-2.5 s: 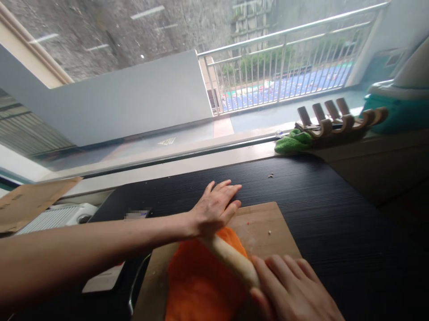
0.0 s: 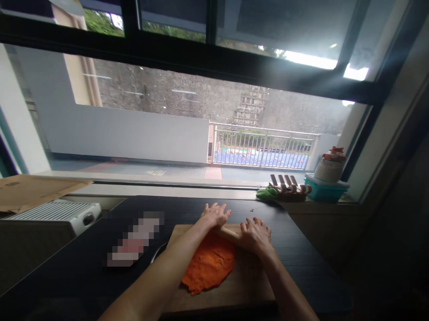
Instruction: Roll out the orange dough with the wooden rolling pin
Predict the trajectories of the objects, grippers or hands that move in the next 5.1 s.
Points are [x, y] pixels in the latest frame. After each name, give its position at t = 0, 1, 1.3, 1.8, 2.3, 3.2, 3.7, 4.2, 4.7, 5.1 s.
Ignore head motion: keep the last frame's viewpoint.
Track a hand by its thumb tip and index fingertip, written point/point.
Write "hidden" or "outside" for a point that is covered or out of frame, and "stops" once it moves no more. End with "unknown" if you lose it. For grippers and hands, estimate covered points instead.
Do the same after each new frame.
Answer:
wooden rolling pin: [231, 233] [227, 232] [225, 235] [223, 244] [227, 231] [236, 225] stops
left hand: [231, 211]/[227, 206] [224, 209]/[219, 207] [221, 218]/[218, 213] [210, 231]/[212, 228] [188, 221]/[193, 222] [201, 226]/[204, 231] [201, 228]/[205, 232] unknown
right hand: [244, 223]/[246, 221] [239, 217]/[240, 219] [236, 226]/[237, 224] [231, 239]/[233, 231] [238, 239]/[237, 239] [244, 233]/[244, 232] stops

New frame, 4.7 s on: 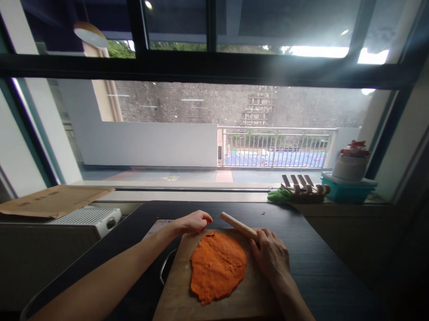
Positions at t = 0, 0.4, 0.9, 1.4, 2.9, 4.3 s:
left hand: [204, 229]/[214, 229] [207, 238]/[207, 240] [203, 240]/[205, 243] [203, 242]/[206, 243] [211, 234]/[215, 237] [213, 236]/[218, 240]

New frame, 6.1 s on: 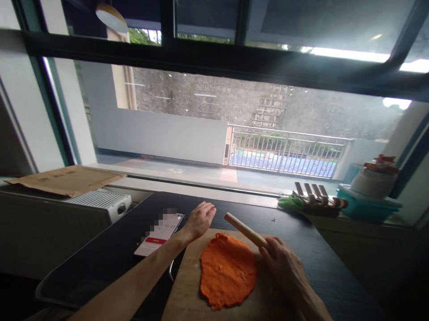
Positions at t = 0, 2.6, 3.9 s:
wooden rolling pin: [251, 235] [246, 254] [251, 258]
left hand: [215, 210]/[217, 208] [243, 222]/[237, 215] [242, 219]/[232, 212]

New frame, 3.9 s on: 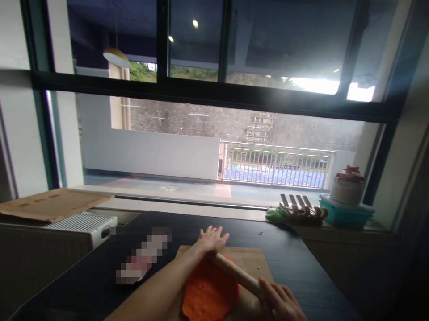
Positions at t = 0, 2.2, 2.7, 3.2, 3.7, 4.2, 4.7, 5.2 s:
wooden rolling pin: [238, 274] [236, 283] [241, 276] [216, 291] [231, 259] [226, 270] [221, 269] [219, 260]
left hand: [229, 234]/[221, 227] [223, 239]/[214, 230] [230, 232]/[224, 224] [204, 255]/[203, 244] [223, 229]/[220, 231] [200, 266]/[203, 248] [199, 266]/[204, 261] [196, 264]/[203, 255]

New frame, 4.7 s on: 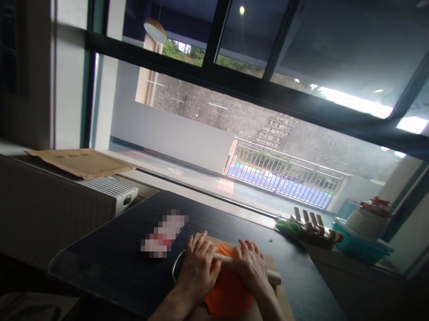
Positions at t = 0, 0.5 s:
wooden rolling pin: [235, 266] [233, 256]
right hand: [240, 251]/[240, 244] [234, 236]/[235, 236]

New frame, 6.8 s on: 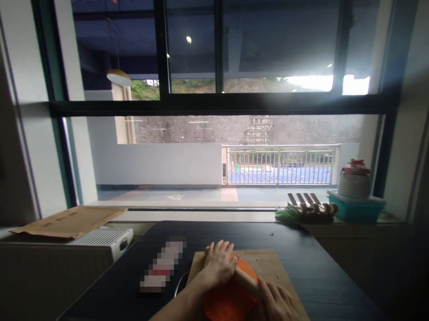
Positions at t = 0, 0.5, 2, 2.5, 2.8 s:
wooden rolling pin: [243, 278] [250, 271] [251, 269] [248, 276] [250, 280]
left hand: [236, 254]/[233, 246] [249, 245]/[246, 241] [247, 246]/[242, 237] [241, 250]/[239, 241] [241, 251]/[239, 240]
right hand: [262, 298]/[255, 283] [271, 282]/[265, 277] [269, 283]/[262, 278] [271, 280]/[263, 282] [276, 281]/[266, 281]

